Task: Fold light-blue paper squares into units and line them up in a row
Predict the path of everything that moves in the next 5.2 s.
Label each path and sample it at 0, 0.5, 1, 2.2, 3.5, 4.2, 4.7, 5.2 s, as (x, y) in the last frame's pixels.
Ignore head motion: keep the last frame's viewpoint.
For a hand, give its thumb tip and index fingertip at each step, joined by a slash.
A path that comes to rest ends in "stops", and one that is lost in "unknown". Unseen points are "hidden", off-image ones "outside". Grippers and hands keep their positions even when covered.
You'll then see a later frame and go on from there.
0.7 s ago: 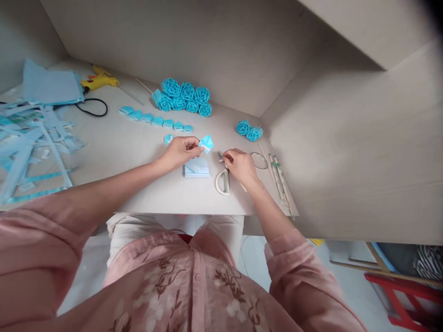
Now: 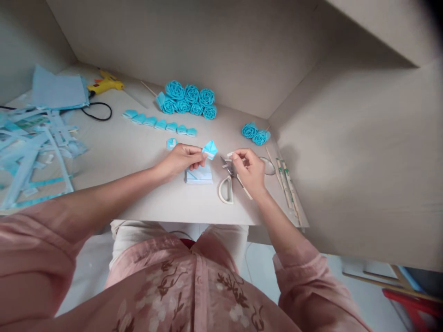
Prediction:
folded light-blue paper unit: (210, 149) (210, 150) (210, 153) (211, 153) (212, 153) (207, 139) stops
small piece of white tape: (230, 155) (218, 150) (214, 152) hidden hidden hidden hidden hidden
left hand: (208, 157)/(202, 165) (210, 158)/(202, 166) (211, 160)/(205, 166) (211, 157)/(203, 161) (209, 156)/(204, 160) (170, 117)/(173, 112) (177, 130)/(182, 124) (194, 137)/(197, 136)
right hand: (234, 154)/(231, 156) (222, 151)/(215, 151) (219, 155)/(212, 155) (214, 155)/(212, 138) (219, 150)/(216, 137) (212, 136)/(212, 133) (205, 156)/(203, 156) (196, 158)/(197, 159)

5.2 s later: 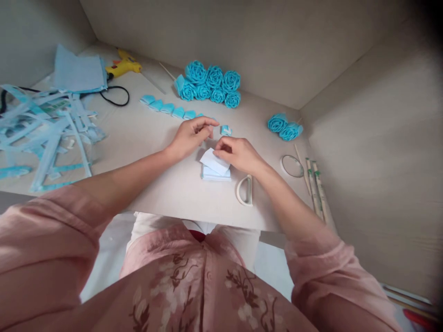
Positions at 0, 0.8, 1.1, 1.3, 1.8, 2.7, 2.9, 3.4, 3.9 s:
light-blue and white paper square: (215, 161) (220, 132) (223, 133) (222, 134) (222, 135) (222, 136) (224, 139) (231, 132) (224, 129)
left hand: (214, 128)/(218, 128) (223, 133)/(220, 129) (226, 136)/(222, 134) (229, 139)/(221, 136) (230, 143)/(221, 136) (225, 145)/(226, 129) (224, 147)/(228, 129) (233, 142)/(228, 143) (227, 134)/(220, 142)
right hand: (214, 152)/(216, 154) (242, 141)/(238, 128) (233, 145)/(229, 148) (232, 145)/(230, 147) (232, 143)/(234, 142) (232, 141)/(234, 126) (228, 145)/(232, 123) (229, 144)/(238, 118) (238, 141)/(242, 115)

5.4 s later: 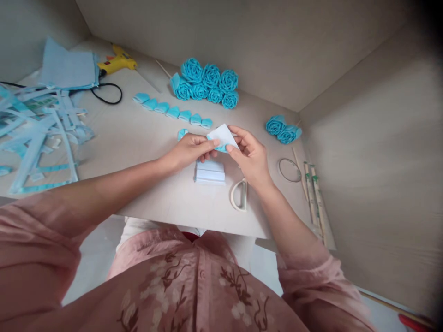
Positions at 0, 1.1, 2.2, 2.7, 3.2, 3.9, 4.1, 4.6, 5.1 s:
light-blue and white paper square: (223, 139) (224, 138) (222, 155) (220, 155) (221, 151) (219, 153) (218, 154) (227, 146) (225, 148)
left hand: (222, 143)/(214, 156) (227, 151)/(213, 154) (225, 152)/(212, 163) (225, 147)/(216, 157) (224, 144)/(216, 151) (224, 144)/(220, 149) (223, 146)/(220, 150) (226, 149)/(216, 153) (224, 150)/(216, 158)
right hand: (225, 146)/(227, 129) (226, 145)/(225, 130) (222, 146)/(225, 146) (229, 151)/(220, 150) (234, 138)/(223, 146) (218, 151)/(222, 156) (215, 153)/(220, 159) (225, 144)/(231, 155) (222, 146)/(232, 157)

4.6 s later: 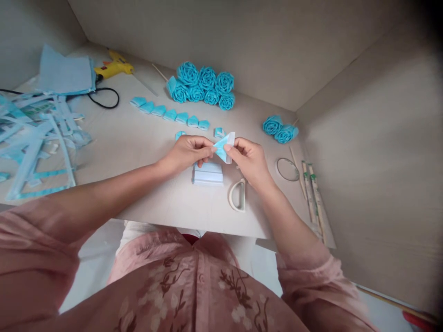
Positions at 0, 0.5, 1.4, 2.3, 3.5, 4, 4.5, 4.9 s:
light-blue and white paper square: (224, 148) (222, 149) (223, 151) (219, 143) (217, 142) (220, 155) stops
left hand: (223, 151)/(214, 155) (221, 151)/(214, 159) (221, 155)/(210, 160) (220, 147)/(209, 153) (223, 151)/(208, 157) (220, 161)/(206, 165) (223, 159)/(212, 162) (226, 157)/(212, 160)
right hand: (222, 145)/(229, 156) (219, 148)/(230, 158) (218, 149)/(225, 157) (228, 144)/(226, 126) (219, 149)/(219, 134) (215, 154)/(216, 149) (224, 150)/(214, 152) (223, 150)/(213, 151)

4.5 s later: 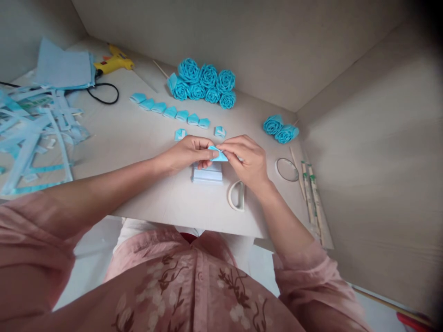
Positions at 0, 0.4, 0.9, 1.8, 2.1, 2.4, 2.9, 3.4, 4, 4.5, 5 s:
light-blue and white paper square: (217, 154) (217, 153) (217, 149) (215, 148) (217, 149) (216, 149) (213, 146) (213, 143) (214, 145) (218, 150) (217, 152)
small piece of white tape: hidden hidden hidden hidden hidden hidden hidden hidden (242, 162) (243, 156) (221, 145)
left hand: (223, 157)/(212, 160) (227, 155)/(211, 158) (221, 151)/(212, 156) (218, 151)/(209, 155) (218, 148)/(211, 156) (219, 153)/(212, 154) (213, 148)/(209, 150) (212, 146)/(208, 148) (214, 148)/(209, 150) (217, 151)/(213, 154) (218, 153)/(212, 157)
right hand: (224, 149)/(214, 150) (223, 149)/(213, 149) (228, 140)/(217, 139) (225, 142)/(217, 138) (220, 148)/(217, 139) (219, 149)/(216, 139) (256, 125)/(254, 118) (241, 169)/(239, 164) (245, 165)/(242, 165) (251, 157)/(247, 157) (226, 148)/(220, 147)

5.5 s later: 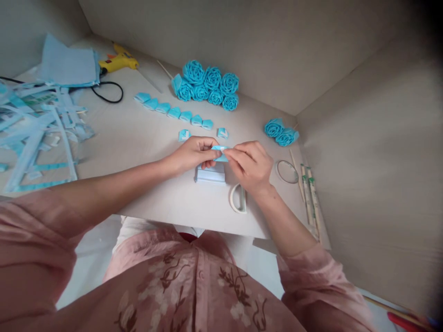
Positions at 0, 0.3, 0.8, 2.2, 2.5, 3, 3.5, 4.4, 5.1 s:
light-blue and white paper square: (220, 153) (218, 153) (221, 163) (225, 156) (220, 146) (220, 146) (220, 147) stops
small piece of white tape: hidden hidden hidden hidden hidden hidden (241, 163) (237, 147) (231, 152)
left hand: (223, 155)/(217, 158) (222, 154)/(217, 157) (223, 164)/(217, 166) (226, 159)/(216, 163) (223, 150)/(216, 154) (225, 151)/(216, 155) (224, 151)/(215, 155) (223, 155)/(219, 161) (218, 153)/(213, 159)
right hand: (229, 155)/(220, 153) (226, 160)/(217, 154) (224, 160)/(220, 144) (230, 151)/(226, 138) (250, 147)/(245, 145) (242, 155)/(239, 161) (244, 163)/(242, 163) (237, 150)/(237, 147) (235, 154)/(234, 155)

